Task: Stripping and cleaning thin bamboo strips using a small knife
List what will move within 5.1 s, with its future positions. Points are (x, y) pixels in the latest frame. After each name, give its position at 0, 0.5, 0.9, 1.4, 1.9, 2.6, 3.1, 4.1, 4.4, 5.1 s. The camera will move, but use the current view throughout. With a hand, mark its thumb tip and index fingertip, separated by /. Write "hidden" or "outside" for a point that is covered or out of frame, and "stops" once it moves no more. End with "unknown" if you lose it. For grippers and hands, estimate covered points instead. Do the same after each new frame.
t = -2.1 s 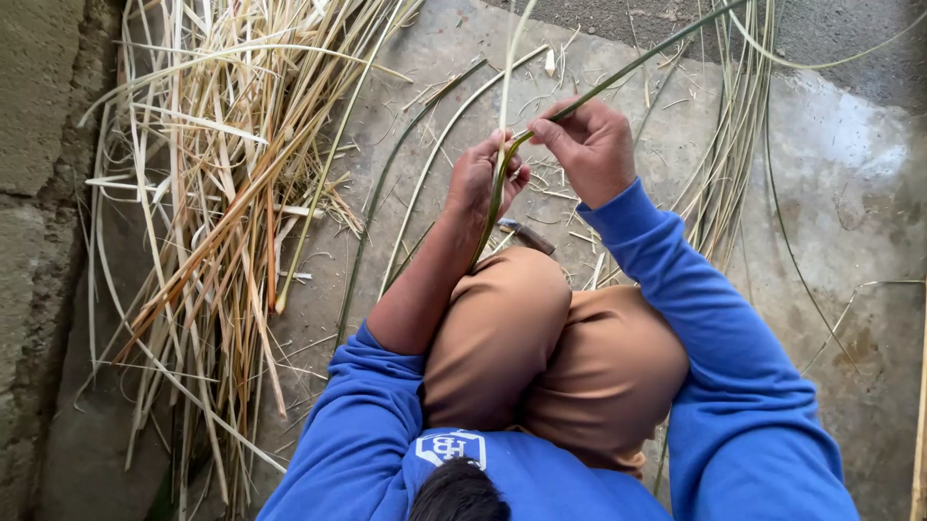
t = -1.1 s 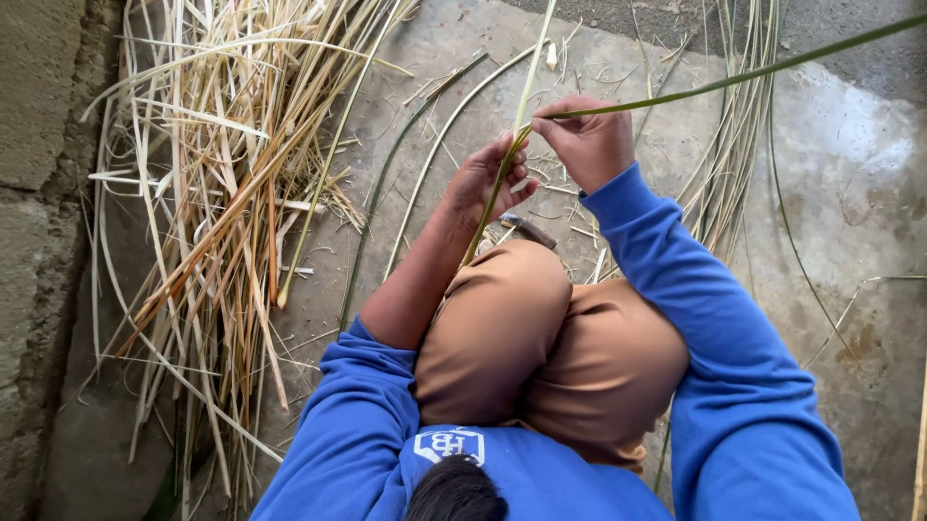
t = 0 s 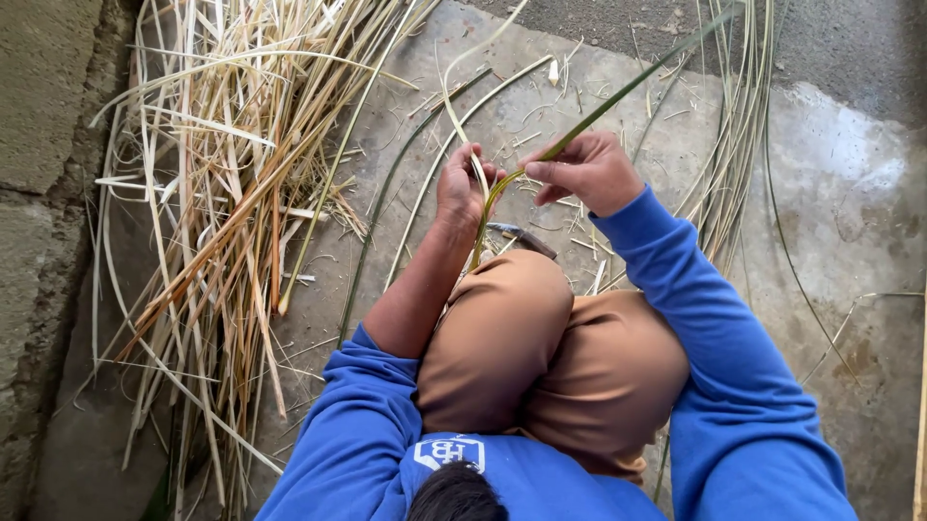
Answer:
green outer bamboo strip: (591, 119) (588, 120) (584, 147) (561, 141) (524, 141) (531, 111) (563, 89) (721, 203) (722, 203) hidden
pale inner bamboo strip: (452, 113) (496, 119) (478, 142) (477, 120) (487, 116) (373, 78) (402, 87) (306, 169) (298, 186) (298, 186)
thin pale-green bamboo strip: (433, 168) (433, 168) (433, 168) (433, 168) (433, 168) (433, 168) (433, 168) (433, 168) (433, 168) (470, 151)
left hand: (467, 144)/(475, 146) (484, 181)/(497, 192) (472, 194)/(482, 199) (461, 185)/(472, 189) (467, 174)/(472, 175) (392, 123)/(401, 129) (428, 145)/(442, 145) (321, 238)/(300, 222) (383, 279)/(375, 269) (397, 288)/(384, 285)
right hand: (525, 174)/(529, 163) (533, 171)/(538, 168) (544, 204)/(542, 205) (537, 211)/(535, 235) (523, 205)/(535, 236) (509, 172)/(513, 194) (540, 119)/(522, 146) (706, 246)/(686, 254) (727, 261)/(701, 260) (581, 258)/(581, 255)

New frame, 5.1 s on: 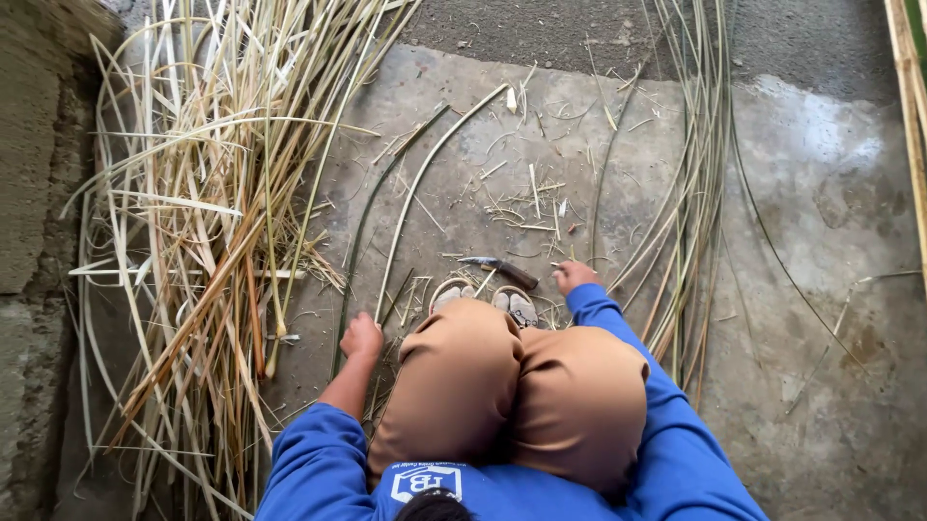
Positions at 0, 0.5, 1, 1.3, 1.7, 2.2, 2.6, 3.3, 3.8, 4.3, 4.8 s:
small knife with dark wooden handle: (503, 268) (506, 267) (526, 252) (519, 255) (529, 267) (542, 290) (532, 331) (498, 352) (510, 335) (519, 332) (519, 326)
thin pale-green bamboo strip: (406, 210) (396, 284) (404, 233) (423, 219) (432, 251) (428, 287) (436, 296) (469, 290) (445, 342) (407, 383) (412, 379)
left hand: (378, 326)/(366, 324) (338, 434)/(336, 430) (405, 284)/(399, 270) (418, 261)/(409, 250) (417, 283)/(404, 274) (428, 294)/(430, 278) (439, 270)/(445, 263) (460, 279)/(460, 272) (444, 315)/(445, 306) (420, 329)/(419, 322) (422, 325)/(427, 320)
right hand: (557, 276)/(558, 272) (526, 292)/(528, 275) (525, 259)/(525, 266) (520, 260)/(516, 257) (524, 249)/(520, 260) (533, 250)/(528, 254) (525, 262)/(509, 249) (484, 272)/(469, 264) (507, 244)/(501, 246) (509, 256)/(501, 224) (514, 246)/(501, 228)

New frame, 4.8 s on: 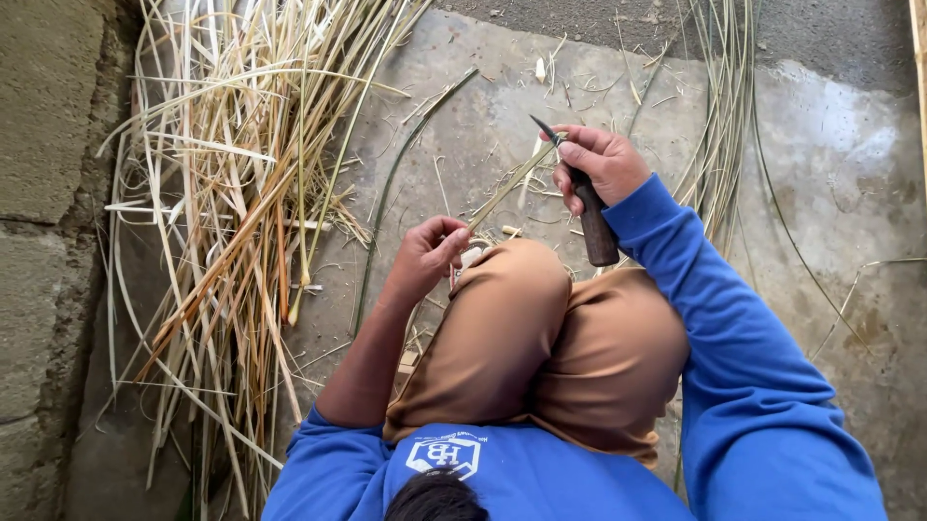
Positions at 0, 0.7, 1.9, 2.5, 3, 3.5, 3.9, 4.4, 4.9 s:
small knife with dark wooden handle: (584, 192) (558, 222) (580, 183) (596, 197) (551, 223) (553, 224) (564, 219) (567, 226) (552, 229)
thin pale-green bamboo strip: (492, 203) (523, 164) (515, 183) (495, 167) (515, 163) (514, 167) (514, 180) (508, 181) (512, 170)
left hand: (464, 232)/(468, 231) (498, 180)/(505, 185) (493, 196)/(500, 205) (475, 193)/(485, 184) (496, 195)/(498, 188) (494, 203)/(496, 193) (497, 206)/(501, 195) (490, 210)/(495, 200) (491, 210)/(493, 198)
right hand: (565, 145)/(553, 127) (530, 189)/(507, 178) (564, 139)/(554, 103) (572, 143)/(565, 148) (522, 190)/(500, 166) (521, 190)/(503, 177) (532, 164)/(521, 163) (532, 191)/(513, 172) (519, 192)/(503, 184)

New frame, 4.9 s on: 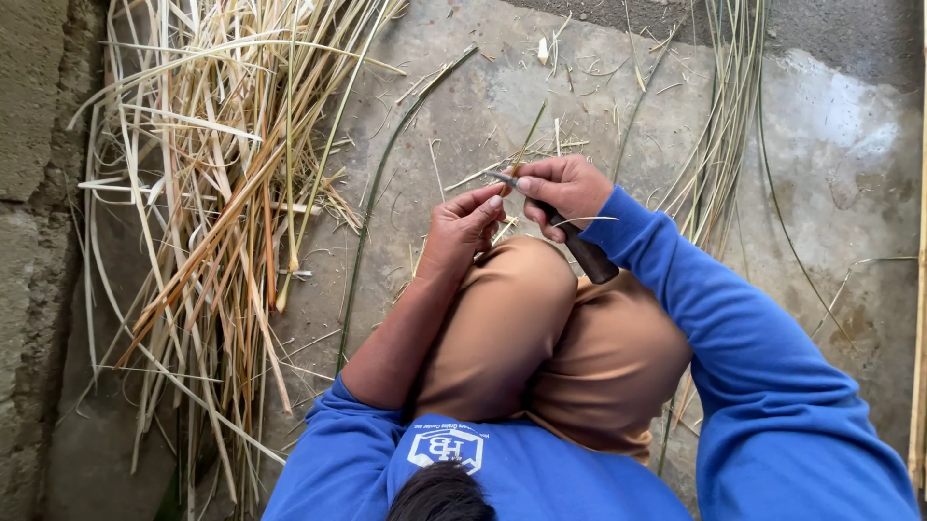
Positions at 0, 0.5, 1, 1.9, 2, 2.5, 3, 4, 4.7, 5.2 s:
small knife with dark wooden handle: (559, 223) (619, 173) (557, 228) (591, 210) (583, 218) (564, 225) (564, 217) (561, 230) (584, 191) (565, 227)
thin pale-green bamboo strip: (519, 159) (517, 171) (522, 165) (525, 172) (526, 169) (529, 163) (524, 168) (523, 168) (525, 181) (526, 170)
right hand: (526, 183)/(509, 174) (610, 115)/(597, 109) (520, 192)/(502, 181) (565, 162)/(553, 142) (553, 175)/(539, 154) (532, 191)/(516, 174) (533, 175)/(518, 158) (528, 193)/(510, 182) (566, 138)/(554, 125) (532, 193)/(510, 174)

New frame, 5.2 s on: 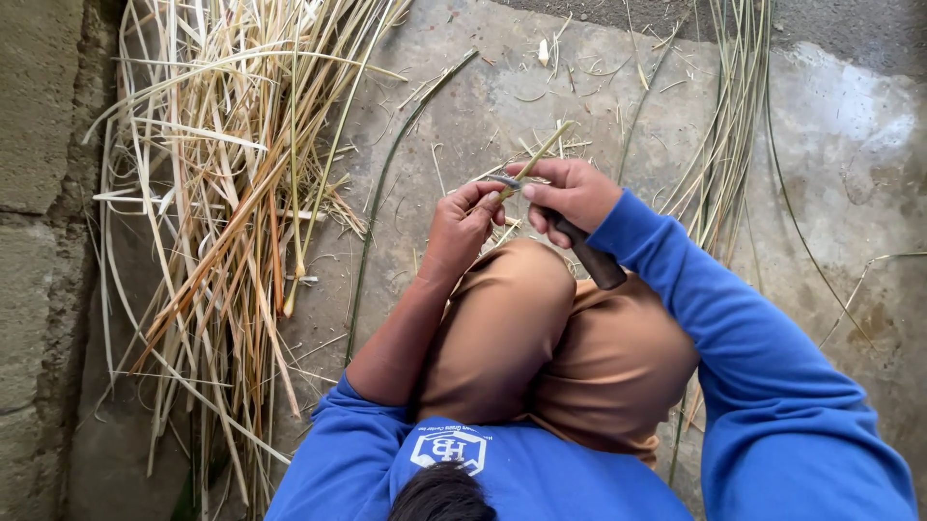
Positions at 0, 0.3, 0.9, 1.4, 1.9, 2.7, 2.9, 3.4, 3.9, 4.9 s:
small knife with dark wooden handle: (565, 226) (559, 221) (574, 220) (561, 224) (624, 156) (590, 194) (619, 183) (573, 223) (583, 201) (594, 212)
thin pale-green bamboo strip: (526, 169) (523, 170) (522, 172) (523, 169) (516, 201) (517, 185) (511, 179) (537, 171) (526, 182) (523, 174)
left hand: (493, 193)/(503, 186) (498, 197)/(509, 187) (501, 195)/(510, 186) (502, 196)/(509, 187) (491, 223)/(500, 220) (492, 204)/(506, 203) (490, 200)/(500, 200) (505, 190)/(512, 198) (503, 194)/(513, 203) (503, 196)/(513, 189)
right hand: (532, 192)/(509, 173) (531, 179)/(519, 178) (539, 178)/(526, 156) (528, 183)/(518, 185) (623, 104)/(616, 103) (576, 129)/(574, 130) (603, 129)/(593, 120) (538, 191)/(518, 179) (562, 157)/(544, 135) (570, 165)/(553, 148)

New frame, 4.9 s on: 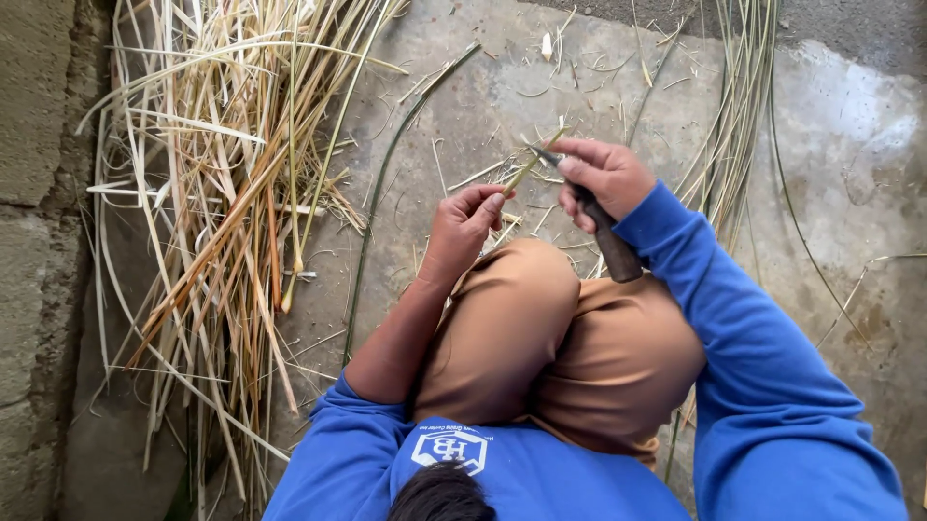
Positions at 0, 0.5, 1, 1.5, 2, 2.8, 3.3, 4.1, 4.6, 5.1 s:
small knife with dark wooden handle: (592, 211) (627, 182) (593, 217) (587, 219) (592, 228) (640, 201) (608, 211) (583, 228) (600, 232) (596, 221)
thin pale-green bamboo strip: (521, 174) (517, 190) (517, 190) (512, 175) (525, 181) (514, 212) (514, 190) (515, 195) (519, 196) (503, 177)
left hand: (502, 195)/(511, 189) (493, 214)/(503, 207) (499, 208)/(507, 194) (522, 177)/(526, 171) (527, 190)/(528, 192) (509, 212)/(513, 217) (506, 191)/(514, 185) (515, 192)/(518, 194) (516, 195)/(520, 193) (499, 185)/(503, 179)
right hand: (568, 164)/(552, 147) (616, 127)/(601, 119) (565, 171)/(552, 162) (561, 179)/(536, 148) (559, 196)/(533, 165) (609, 117)/(599, 77) (583, 166)/(569, 124) (546, 193)/(527, 151) (555, 181)/(541, 143) (562, 180)/(544, 150)

